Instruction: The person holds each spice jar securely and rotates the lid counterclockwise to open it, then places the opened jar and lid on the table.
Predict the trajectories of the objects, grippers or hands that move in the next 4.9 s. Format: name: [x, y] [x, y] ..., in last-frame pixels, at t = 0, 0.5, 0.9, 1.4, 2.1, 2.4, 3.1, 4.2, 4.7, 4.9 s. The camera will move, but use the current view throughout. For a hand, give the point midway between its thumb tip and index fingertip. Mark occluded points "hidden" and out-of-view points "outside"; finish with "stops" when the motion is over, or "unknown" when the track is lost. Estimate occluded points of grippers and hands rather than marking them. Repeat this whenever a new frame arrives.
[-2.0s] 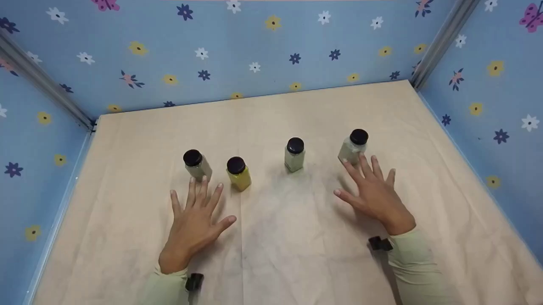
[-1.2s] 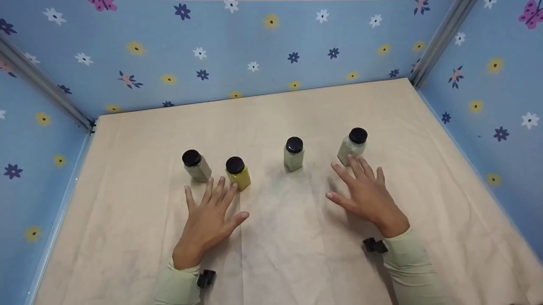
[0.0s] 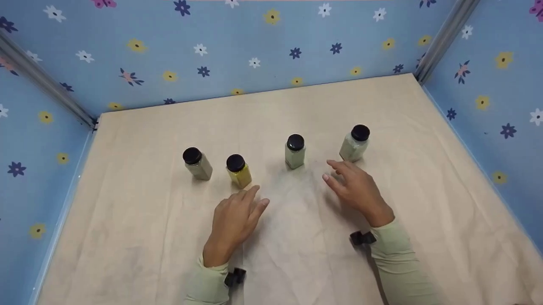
left hand: [257, 189] [274, 190] [288, 186] [288, 186] [300, 180] [305, 182] [312, 171] [329, 150] [337, 144] [340, 139]
right hand: [320, 166] [331, 165] [339, 163] [353, 155] [361, 145] [360, 142] stops

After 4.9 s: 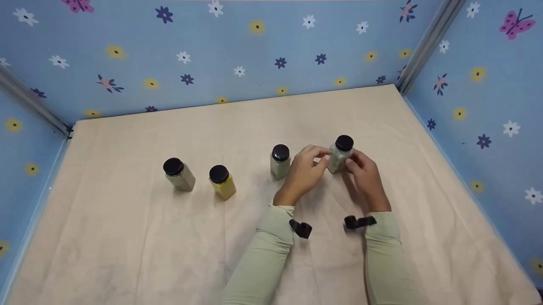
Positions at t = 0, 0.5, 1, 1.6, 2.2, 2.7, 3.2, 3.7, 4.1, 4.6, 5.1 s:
left hand: [324, 150] [326, 144] [329, 138] [335, 132] [337, 135] [337, 136] stops

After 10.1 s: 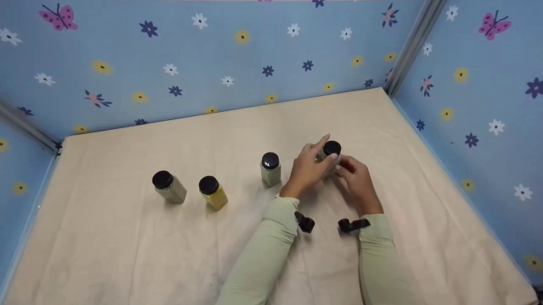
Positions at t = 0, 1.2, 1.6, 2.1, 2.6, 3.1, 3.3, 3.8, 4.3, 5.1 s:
black screw-on jar lid: [332, 148] [332, 149] [332, 148] [332, 148] [331, 148] [331, 147] [329, 147] [319, 151] [316, 163] [311, 175]
left hand: [326, 140] [322, 144] [322, 143] [325, 142] [327, 142] [326, 141] [324, 142] [315, 147] [312, 159] [307, 173]

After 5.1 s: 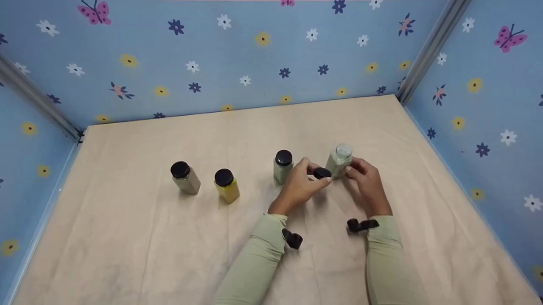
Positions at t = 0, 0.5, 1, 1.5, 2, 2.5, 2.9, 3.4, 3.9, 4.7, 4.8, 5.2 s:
black screw-on jar lid: [322, 174] [321, 179] [322, 182] [324, 184] [327, 186] [331, 189] [338, 193] [340, 195] [341, 198] stops
left hand: [319, 172] [316, 176] [317, 180] [321, 181] [325, 185] [328, 188] [335, 190] [338, 192] [336, 193] [338, 198] stops

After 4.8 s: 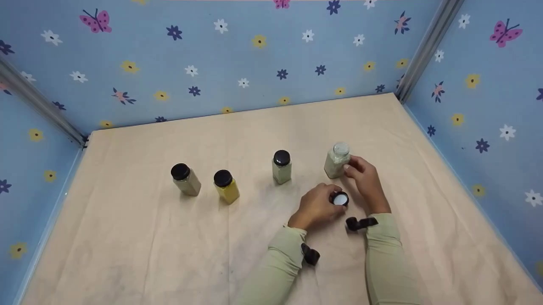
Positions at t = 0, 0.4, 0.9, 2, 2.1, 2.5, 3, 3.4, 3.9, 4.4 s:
left hand: [337, 198] [336, 199] [337, 199] [332, 190] [331, 188] [323, 187] [308, 186] [296, 183] [282, 180] [270, 178]
right hand: [338, 157] [339, 157] [339, 157] [346, 156] [348, 157] [348, 158] [340, 158] [316, 163] [296, 160] [287, 161]

